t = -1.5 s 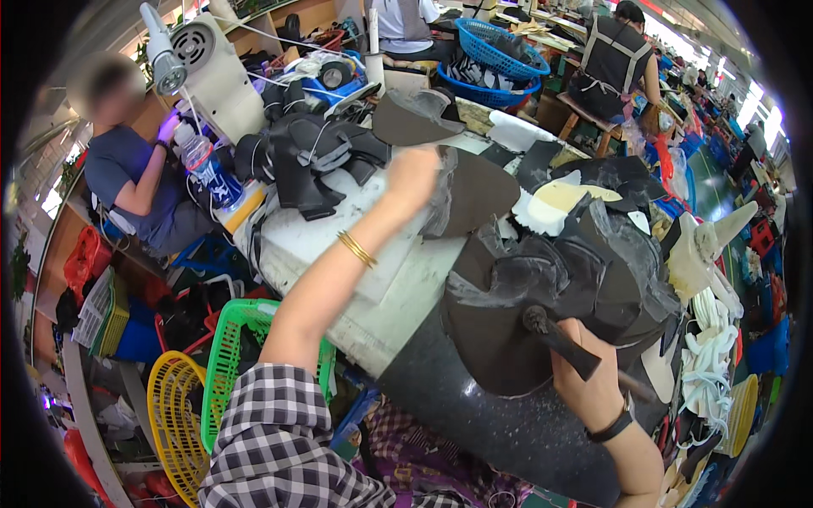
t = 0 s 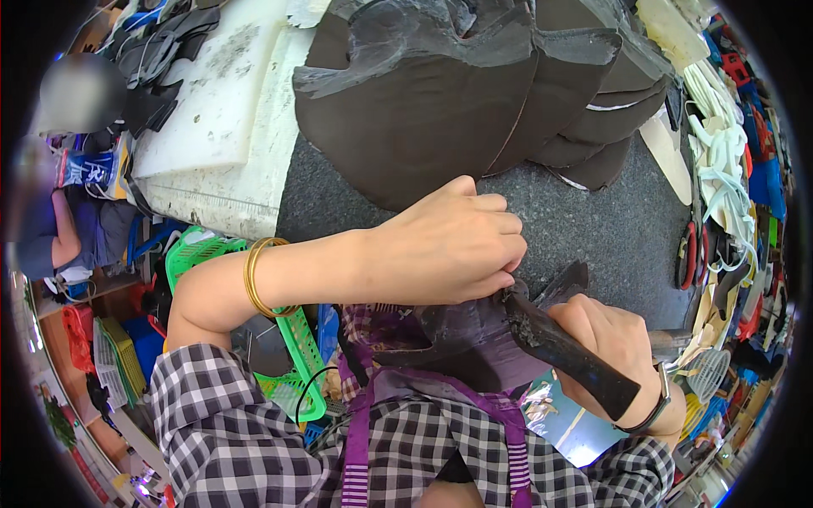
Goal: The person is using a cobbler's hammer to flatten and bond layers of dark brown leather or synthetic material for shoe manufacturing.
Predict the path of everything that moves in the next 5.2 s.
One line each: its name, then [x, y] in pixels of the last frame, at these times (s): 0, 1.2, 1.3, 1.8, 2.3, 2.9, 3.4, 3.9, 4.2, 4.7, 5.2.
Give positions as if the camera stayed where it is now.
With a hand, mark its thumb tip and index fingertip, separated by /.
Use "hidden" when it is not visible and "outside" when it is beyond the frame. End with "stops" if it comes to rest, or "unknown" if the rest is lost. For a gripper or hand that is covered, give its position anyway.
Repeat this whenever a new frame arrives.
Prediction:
cobbler's hammer: [572, 356] [592, 337] [600, 331] [596, 331] [590, 326] [616, 307] [595, 313] [593, 298] [585, 289] [583, 259] [570, 278]
dark brown leather shoe upper: [480, 338] [499, 348] [509, 349] [489, 340] [443, 331] [460, 313] [460, 318] [455, 311] [444, 317] [450, 305] [457, 315]
left hand: [496, 286]/[497, 269] [466, 297]/[484, 282] [464, 299]/[480, 285] [465, 295]/[488, 279] [482, 264]/[507, 251] [469, 264]/[493, 256] [451, 255]/[470, 246] [443, 255]/[466, 234] [448, 242]/[467, 223] [432, 261]/[457, 245] [432, 271]/[453, 259]
right hand: [551, 356]/[554, 324] [575, 324]/[578, 303] [574, 321]/[580, 301] [571, 323]/[583, 303] [574, 331]/[585, 312] [591, 311]/[601, 294] [559, 303]/[574, 285] [565, 301]/[569, 276] [561, 296]/[566, 272] [569, 263]/[569, 246] [542, 279]/[558, 260]

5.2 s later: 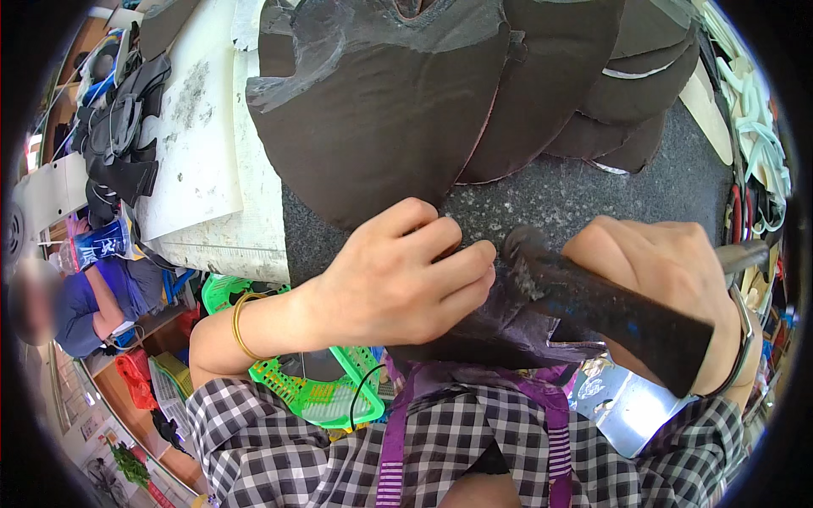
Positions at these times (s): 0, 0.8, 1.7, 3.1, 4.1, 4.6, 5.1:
cobbler's hammer: [607, 305] [607, 319] [600, 295] [532, 132] [731, 214] [600, 368] [649, 345]
dark brown leather shoe upper: [489, 328] [496, 332] [502, 338] [180, 22] hidden hidden hidden
dark brown leather shoe upper: [375, 102] [375, 102] [375, 102] [375, 102] [541, 345] [529, 335] [534, 349]
left hand: [454, 292]/[475, 279] [458, 294]/[469, 277] [451, 316]/[472, 295] outside [455, 334]/[464, 318] [524, 277]/[525, 254] [519, 317]/[529, 277]
right hand: [576, 306]/[593, 285] [583, 291]/[588, 272] [587, 303]/[586, 285] [523, 151]/[509, 115] [687, 240]/[684, 205] [593, 370]/[599, 351] [625, 358]/[628, 333]

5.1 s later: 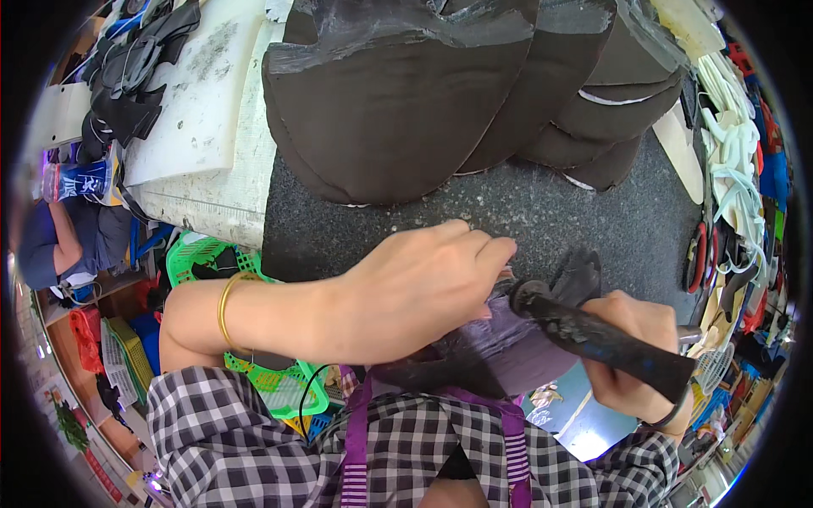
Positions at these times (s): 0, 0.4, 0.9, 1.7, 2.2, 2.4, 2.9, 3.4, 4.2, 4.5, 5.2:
cobbler's hammer: [603, 340] [661, 319] [565, 371] [588, 348] [595, 350] [591, 312] [590, 320] [564, 354] [593, 294] [586, 303] [587, 312]
dark brown leather shoe upper: [489, 345] [477, 368] [450, 329] [450, 326] [466, 343] [449, 330] [458, 329] [457, 339] [433, 310] [444, 320] [480, 339]
left hand: [478, 307]/[491, 269] [482, 344]/[499, 319] [499, 279]/[510, 259] [482, 269]/[502, 262] [474, 279]/[494, 272] [460, 284]/[488, 270] [444, 279]/[470, 265] [449, 295]/[473, 274] [445, 258]/[471, 243] [428, 256]/[456, 242] [424, 284]/[434, 262]
right hand: [580, 353]/[583, 326] [649, 329]/[653, 302] [556, 359]/[564, 342] [571, 337]/[577, 319] [577, 335]/[585, 319] [575, 314]/[586, 298] [561, 314]/[572, 296] [565, 343]/[571, 319] [568, 304]/[584, 284] [551, 293]/[567, 275] [544, 289]/[558, 269]

